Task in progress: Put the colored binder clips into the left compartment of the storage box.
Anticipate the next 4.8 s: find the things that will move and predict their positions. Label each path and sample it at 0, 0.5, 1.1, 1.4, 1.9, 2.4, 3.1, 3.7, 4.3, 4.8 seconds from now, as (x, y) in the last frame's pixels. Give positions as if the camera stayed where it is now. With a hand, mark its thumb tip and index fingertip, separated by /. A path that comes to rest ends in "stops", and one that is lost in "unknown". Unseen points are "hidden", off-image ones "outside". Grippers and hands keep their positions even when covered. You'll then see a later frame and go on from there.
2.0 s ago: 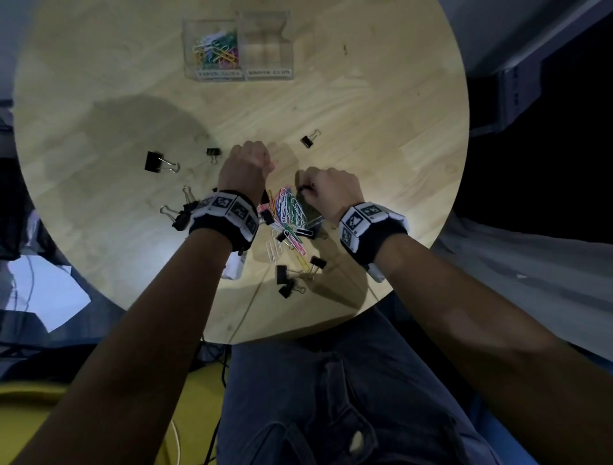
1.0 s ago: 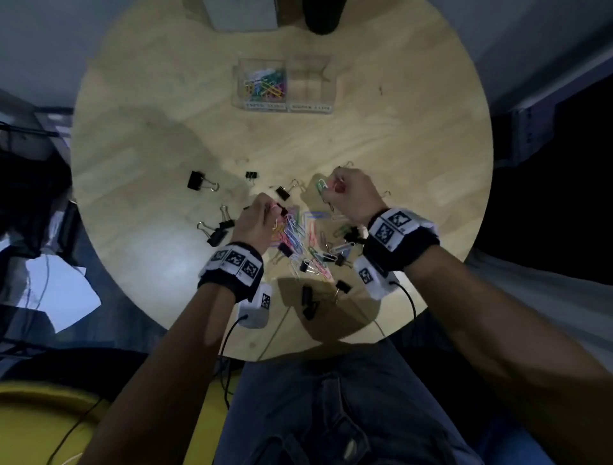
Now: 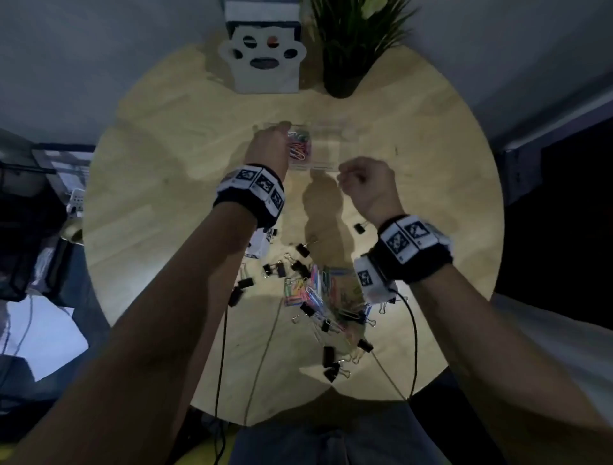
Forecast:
blue and purple paper clips: hidden hidden hidden (312, 277) (311, 275) (322, 268) (336, 276) (297, 156) hidden hidden
yellow paper clip bunch: hidden hidden hidden (274, 291) (281, 293) (266, 281) (286, 282) (278, 274) (283, 145) hidden
left hand: (276, 145)/(285, 121) (299, 288)/(301, 277) (287, 280)/(289, 262) (270, 272)/(269, 256) (260, 296)/(265, 291) (262, 284)/(269, 270) (289, 286)/(286, 271) (281, 276)/(280, 269) (280, 146)/(277, 136) (265, 267)/(270, 267)
right hand: (349, 177)/(339, 175) (338, 288)/(332, 291) (326, 302)/(330, 297) (328, 299)/(325, 293) (328, 259)/(328, 267) (315, 264)/(321, 279) (327, 284)/(342, 287) (294, 157)/(298, 155) (333, 157)/(322, 149) (337, 282)/(325, 277)

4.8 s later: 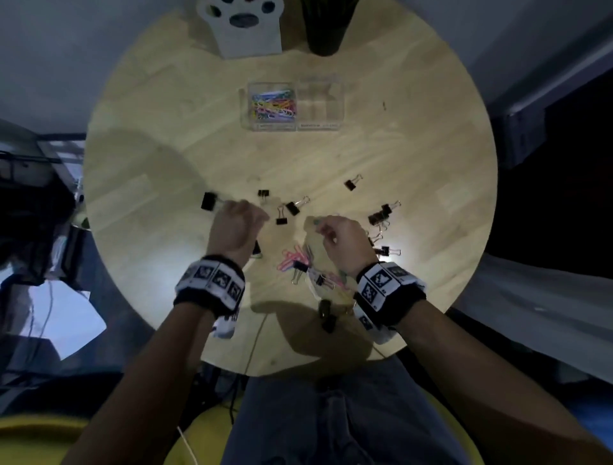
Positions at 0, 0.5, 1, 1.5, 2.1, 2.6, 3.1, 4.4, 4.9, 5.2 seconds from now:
pink paper clip bunch: (291, 259) (299, 253) (306, 247) (328, 257) (315, 260) (302, 161) (269, 89) hidden hidden hidden
blue paper clip: hidden hidden (296, 266) (296, 266) (297, 267) (292, 261) (263, 162) hidden hidden hidden
mixed paper clip bunch: hidden hidden hidden hidden hidden hidden hidden (329, 230) (313, 220) (351, 227)
salmon paper clip: hidden (344, 246) (344, 246) (344, 246) (344, 246) (344, 246) (344, 246) hidden (411, 214) (430, 211)
left hand: (257, 223)/(263, 223) (253, 251)/(248, 237) (247, 263)/(247, 255) (273, 257)/(278, 253) (293, 267)/(290, 255) (282, 263)/(282, 263) (252, 165)/(254, 164) (332, 231)/(326, 226) (310, 225)/(314, 220) (356, 230)/(353, 222)
right hand: (328, 235)/(317, 231) (291, 275)/(293, 266) (313, 251)/(303, 240) (330, 255)/(333, 244) (321, 261)/(320, 250) (300, 155)/(307, 159) (277, 88)/(269, 86) (346, 238)/(350, 240) (409, 227)/(416, 226) (428, 231)/(425, 230)

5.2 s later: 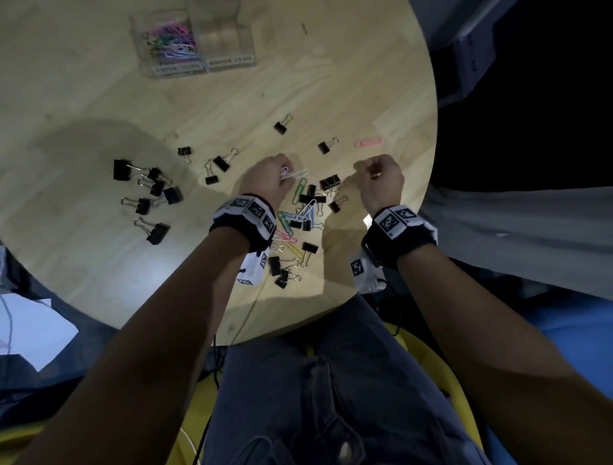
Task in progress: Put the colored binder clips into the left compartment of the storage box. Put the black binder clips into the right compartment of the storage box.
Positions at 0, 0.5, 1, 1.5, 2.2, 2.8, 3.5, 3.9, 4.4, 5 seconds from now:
mixed paper clip bunch: (287, 174) (274, 169) (295, 181) (277, 186) (269, 209) (259, 194) (279, 218) (190, 190) (157, 34) hidden
left hand: (293, 176)/(290, 169) (273, 176)/(279, 167) (306, 183)/(296, 182) (292, 190)/(279, 186) (274, 215)/(270, 206) (253, 188)/(252, 189) (280, 219)/(274, 209) (189, 193)/(187, 194) (146, 40)/(138, 28) (208, 151)/(223, 147)
right hand: (368, 165)/(366, 165) (366, 145)/(366, 152) (341, 193)/(327, 185) (316, 190)/(306, 182) (319, 167)/(313, 161) (327, 154)/(329, 150) (292, 169)/(298, 168) (163, 20)/(164, 23) (202, 19)/(183, 10) (326, 190)/(315, 186)

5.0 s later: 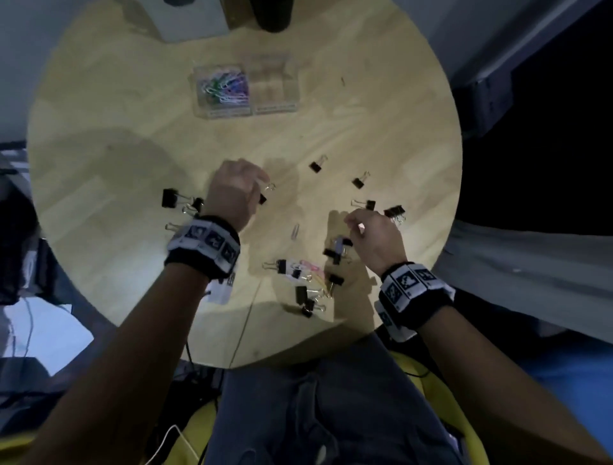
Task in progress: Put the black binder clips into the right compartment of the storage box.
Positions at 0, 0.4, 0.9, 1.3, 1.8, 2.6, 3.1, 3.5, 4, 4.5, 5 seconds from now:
pink and white paper clips: (308, 266) (308, 266) (308, 266) (308, 266) (305, 265) (286, 256) (280, 250) (233, 265) (233, 277) (249, 281) (276, 289)
black binder clip: (281, 267) (280, 267) (252, 262) stops
left hand: (252, 186)/(264, 182) (280, 275)/(281, 264) (305, 273)/(295, 265) (293, 269)/(296, 254) (304, 266)/(300, 258) (289, 257)/(289, 249) (277, 252)/(274, 242) (233, 268)/(241, 271) (239, 276)/(246, 292) (255, 277)/(250, 293) (277, 289)/(279, 278)
right hand: (357, 226)/(345, 221) (339, 239)/(352, 249) (351, 237)/(353, 225) (357, 229)/(360, 230) (354, 229)/(349, 230) (330, 264)/(324, 257) (348, 257)/(344, 249) (280, 282)/(266, 267) (308, 246)/(299, 234) (290, 261)/(293, 261) (297, 225)/(291, 217)

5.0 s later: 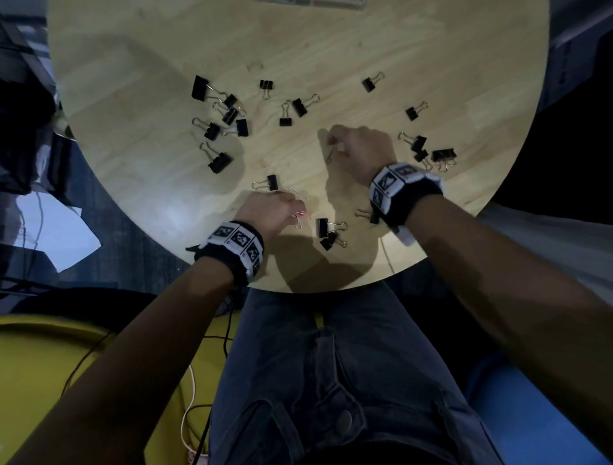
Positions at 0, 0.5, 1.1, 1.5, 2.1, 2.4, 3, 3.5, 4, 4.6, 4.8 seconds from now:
pink and white paper clips: (299, 215) (279, 183) (286, 45) outside hidden hidden hidden hidden hidden hidden hidden
pale blue paper clip: (331, 153) (343, 117) hidden hidden hidden hidden hidden hidden hidden hidden hidden
small black binder clip: (266, 85) (266, 85) (266, 85) (266, 85) (266, 85) (266, 85) (266, 85) (266, 85) (266, 85) (271, 124) (270, 134)
left hand: (301, 214)/(304, 205) (278, 191)/(278, 180) (293, 172)/(294, 166) outside (345, 210)/(331, 189) (315, 229)/(303, 215) (335, 242)/(330, 203) (291, 204)/(281, 207) (236, 202)/(238, 196) (201, 91)/(210, 70) (204, 98)/(202, 81)
right hand: (336, 149)/(330, 140) (335, 120)/(341, 122) outside outside (360, 211)/(354, 206) (348, 222)/(341, 214) (443, 176)/(441, 178) (382, 123)/(385, 130) outside (286, 89)/(272, 76) (276, 83)/(279, 84)

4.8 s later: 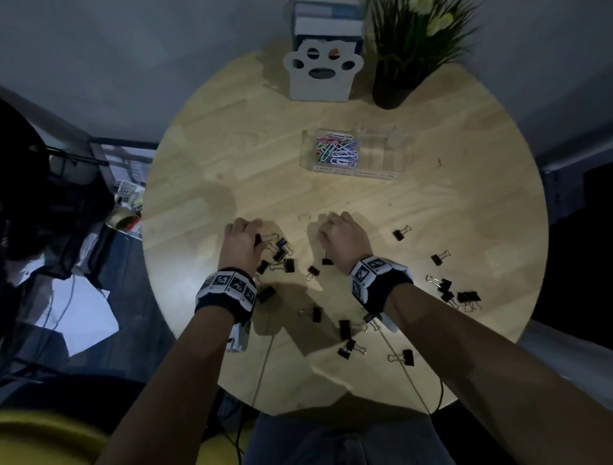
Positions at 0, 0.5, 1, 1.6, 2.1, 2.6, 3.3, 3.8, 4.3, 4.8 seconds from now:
large black binder clip: (257, 240) (279, 247) (280, 250) (285, 251) (388, 152) hidden hidden hidden hidden hidden
black binder clip: (398, 234) (398, 234) (398, 234) (398, 234) (398, 234) (398, 234) (440, 257) (431, 250) (384, 147) hidden
black binder clip: (339, 253) (339, 253) (339, 253) (339, 253) hidden hidden (325, 258) (332, 274) (329, 248) (391, 156)
black binder clip: (317, 314) (312, 304) (323, 299) (369, 157) hidden hidden hidden hidden hidden hidden
left hand: (261, 241)/(260, 226) (288, 253)/(272, 245) (285, 249)/(278, 246) (292, 249)/(290, 240) (390, 148)/(382, 138) (348, 242)/(345, 228) (333, 260)/(327, 239) (338, 276)/(328, 265) (332, 250)/(332, 242) (389, 159)/(386, 141)
right hand: (323, 234)/(323, 231) (309, 314)/(305, 289) (322, 300)/(318, 286) (368, 147)/(371, 150) (404, 228)/(394, 223) (435, 251)/(426, 238) (450, 249)/(449, 248) (428, 245)/(438, 249) (388, 149)/(381, 135) (458, 251)/(446, 241)

